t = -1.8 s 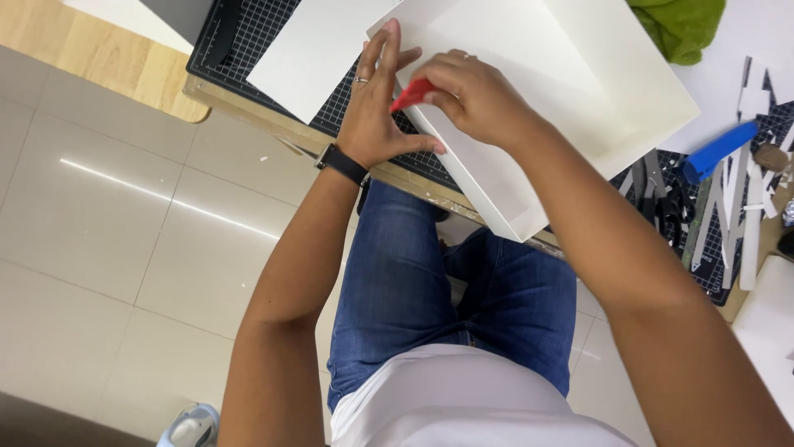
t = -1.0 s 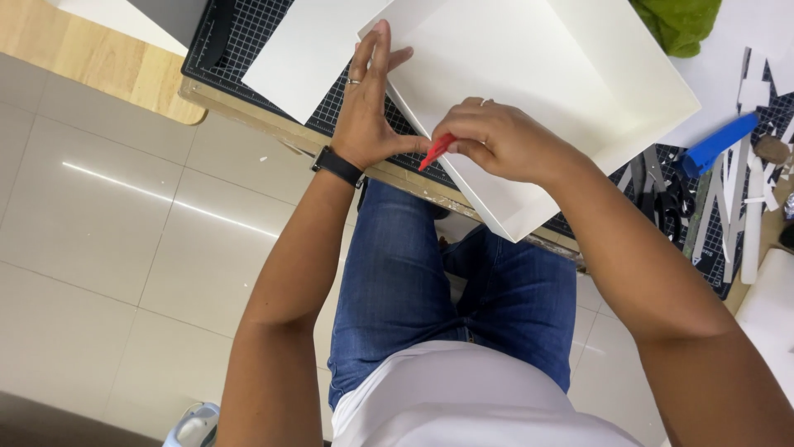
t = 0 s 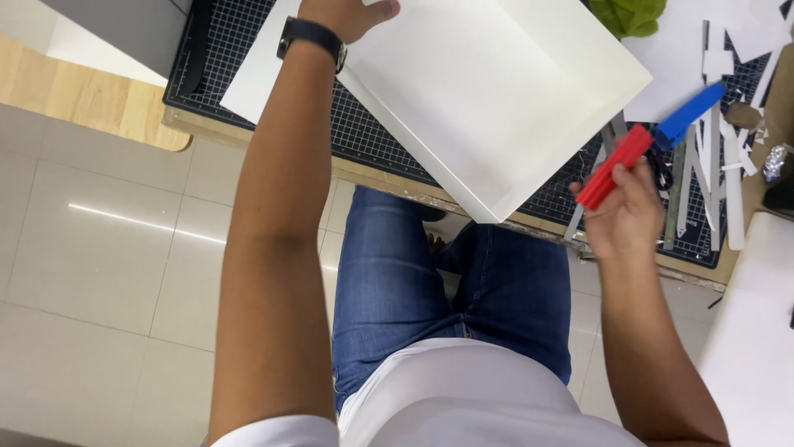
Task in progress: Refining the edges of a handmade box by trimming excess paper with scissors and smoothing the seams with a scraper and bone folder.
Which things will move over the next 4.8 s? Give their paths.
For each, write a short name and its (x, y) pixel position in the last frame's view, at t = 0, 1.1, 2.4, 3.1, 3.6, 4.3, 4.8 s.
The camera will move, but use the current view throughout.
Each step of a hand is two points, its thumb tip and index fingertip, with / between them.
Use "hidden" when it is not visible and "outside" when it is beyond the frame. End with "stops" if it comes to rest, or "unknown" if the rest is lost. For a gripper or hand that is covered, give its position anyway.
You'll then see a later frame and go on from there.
white paper box: (490, 81) (437, 118) (428, 133) (445, 124) (433, 97) (428, 92) (417, 89)
red plastic scraper: (614, 168) (603, 109) hidden hidden (479, 187) (588, 115) (582, 125)
left hand: (396, 12)/outside (416, 245)/(352, 172) (374, 232)/(322, 192) (433, 208)/(365, 152) (446, 189)/(335, 148) (432, 197)/(339, 162) (420, 193)/(333, 162)
right hand: (613, 167)/(618, 134) (593, 112)/(601, 91) (570, 114)/(555, 104) (573, 102)/(563, 102) (488, 207)/(478, 174) (577, 126)/(599, 101) (579, 133)/(598, 110)

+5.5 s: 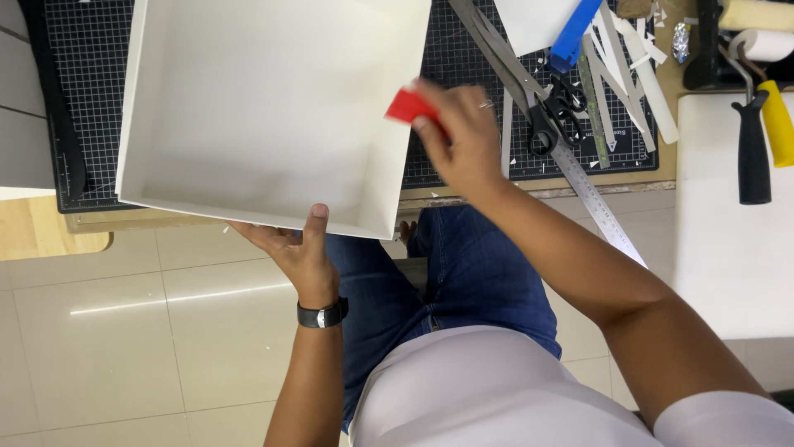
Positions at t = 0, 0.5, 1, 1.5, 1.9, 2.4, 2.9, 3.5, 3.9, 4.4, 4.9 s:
white paper box: (270, 97) (268, 94) (273, 92) (274, 92) (274, 89) (273, 88) (281, 99) (286, 100) stops
red plastic scraper: (416, 112) (403, 98) (414, 52) outside outside outside (431, 28) stops
white bone folder: (659, 98) (659, 98) (659, 98) (659, 98) (659, 98) (659, 98) (659, 98) (655, 84) (653, 77) outside outside
left hand: (317, 207)/(227, 217) (316, 205)/(225, 207) (314, 206)/(225, 209) (312, 209)/(227, 213) (310, 207)/(227, 205) (308, 205)/(228, 197) (317, 216)/(271, 221) (301, 268)/(274, 260) (331, 192)/(313, 156) (375, 148)/(366, 88) (373, 146)/(364, 88)
right hand: (422, 113)/(420, 81) (413, 95)/(408, 63) (423, 54)/(423, 18) (451, 8)/outside outside outside (455, 23)/outside (658, 79)/(664, 69) (651, 91)/(673, 87) (482, 27)/outside outside

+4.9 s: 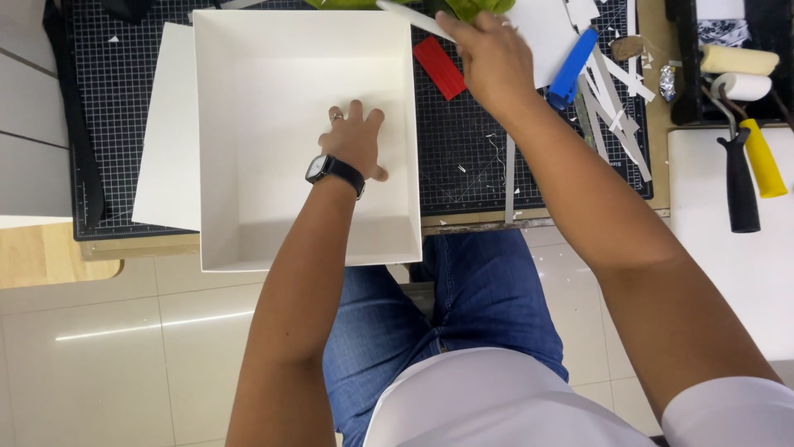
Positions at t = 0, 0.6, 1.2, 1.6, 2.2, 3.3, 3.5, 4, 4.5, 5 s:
white bone folder: (426, 22) (426, 23) (416, 51) (470, 51) (425, 58) (427, 181) (429, 134) (430, 225) (442, 247) (437, 241)
right hand: (469, 45)/(446, 11) (459, 43)/(439, 16) (431, 103)/(442, 56) (468, 102)/(485, 48) (433, 97)/(439, 59) (449, 167)/(430, 153) (440, 141)/(438, 129) (452, 218)/(428, 195) (465, 238)/(444, 218) (477, 222)/(456, 217)

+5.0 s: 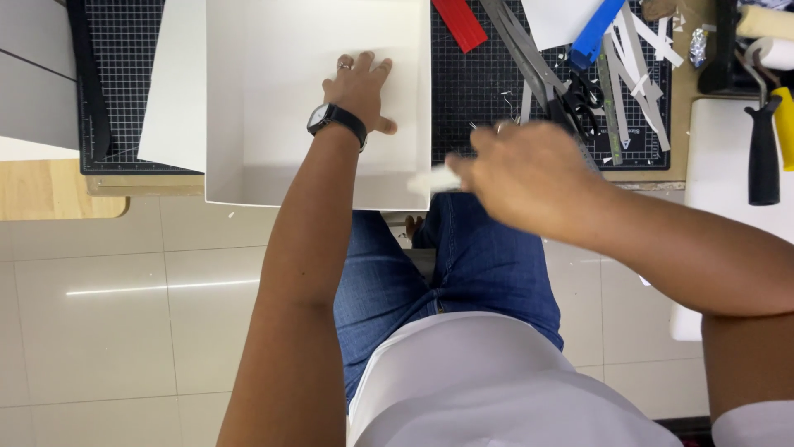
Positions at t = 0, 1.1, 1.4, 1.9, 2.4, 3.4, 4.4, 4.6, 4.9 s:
white bone folder: (447, 178) (447, 194) (444, 201) (461, 168) (438, 196) (422, 202) (439, 185) (426, 193) (420, 193)
right hand: (488, 167)/(467, 161) (472, 201)/(456, 177) (466, 201)/(453, 175) (479, 187)/(475, 161) (466, 203)/(457, 181) (468, 202)/(466, 210) (469, 192)/(456, 169) (472, 181)/(442, 169) (464, 177)/(461, 180)

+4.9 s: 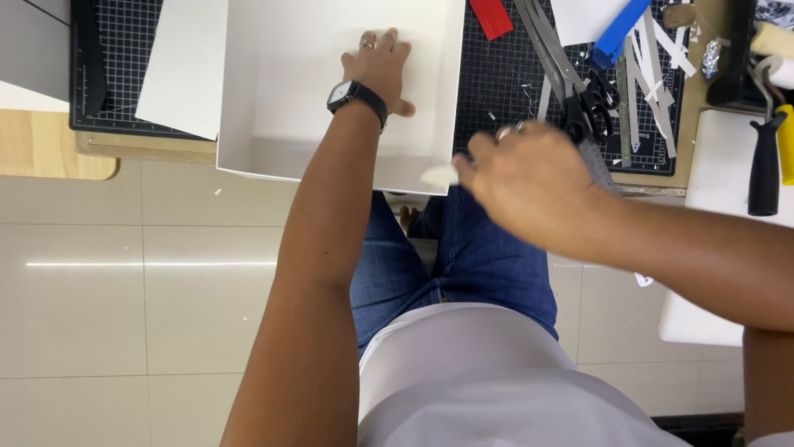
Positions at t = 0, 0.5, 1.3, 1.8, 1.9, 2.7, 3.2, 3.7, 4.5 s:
white bone folder: (447, 175) (452, 172) (456, 153) (466, 161) (466, 169) (469, 173) (464, 179) (457, 183) (442, 203)
right hand: (495, 161)/(490, 164) (497, 157)/(489, 161) (516, 157)/(491, 158) (502, 160)/(488, 158) (500, 175)/(480, 160) (491, 194)/(492, 161) (475, 195)/(475, 166) (459, 204)/(462, 175) (444, 211)/(447, 187)

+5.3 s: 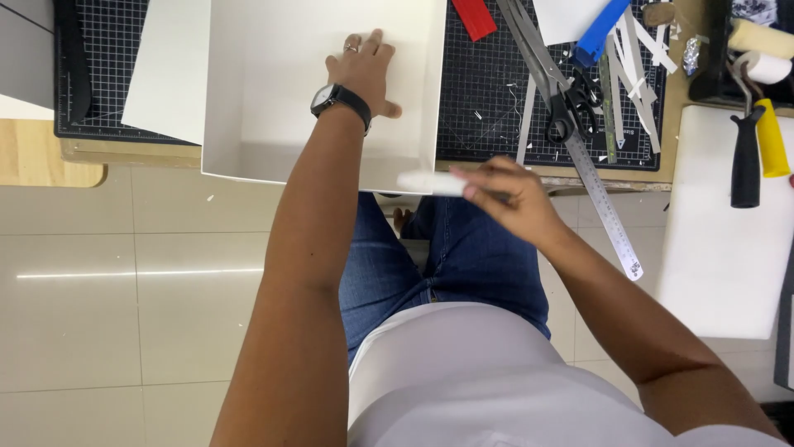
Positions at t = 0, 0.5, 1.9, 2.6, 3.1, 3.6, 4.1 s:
white bone folder: (443, 184) (475, 78) (489, 114) (450, 75) (451, 142) (538, 57) (539, 77)
right hand: (473, 185)/(467, 157) (498, 99)/(481, 72) (509, 135)/(500, 107) (470, 75)/(459, 59) (473, 138)/(476, 133) (471, 119)/(492, 132) (483, 125)/(485, 139)

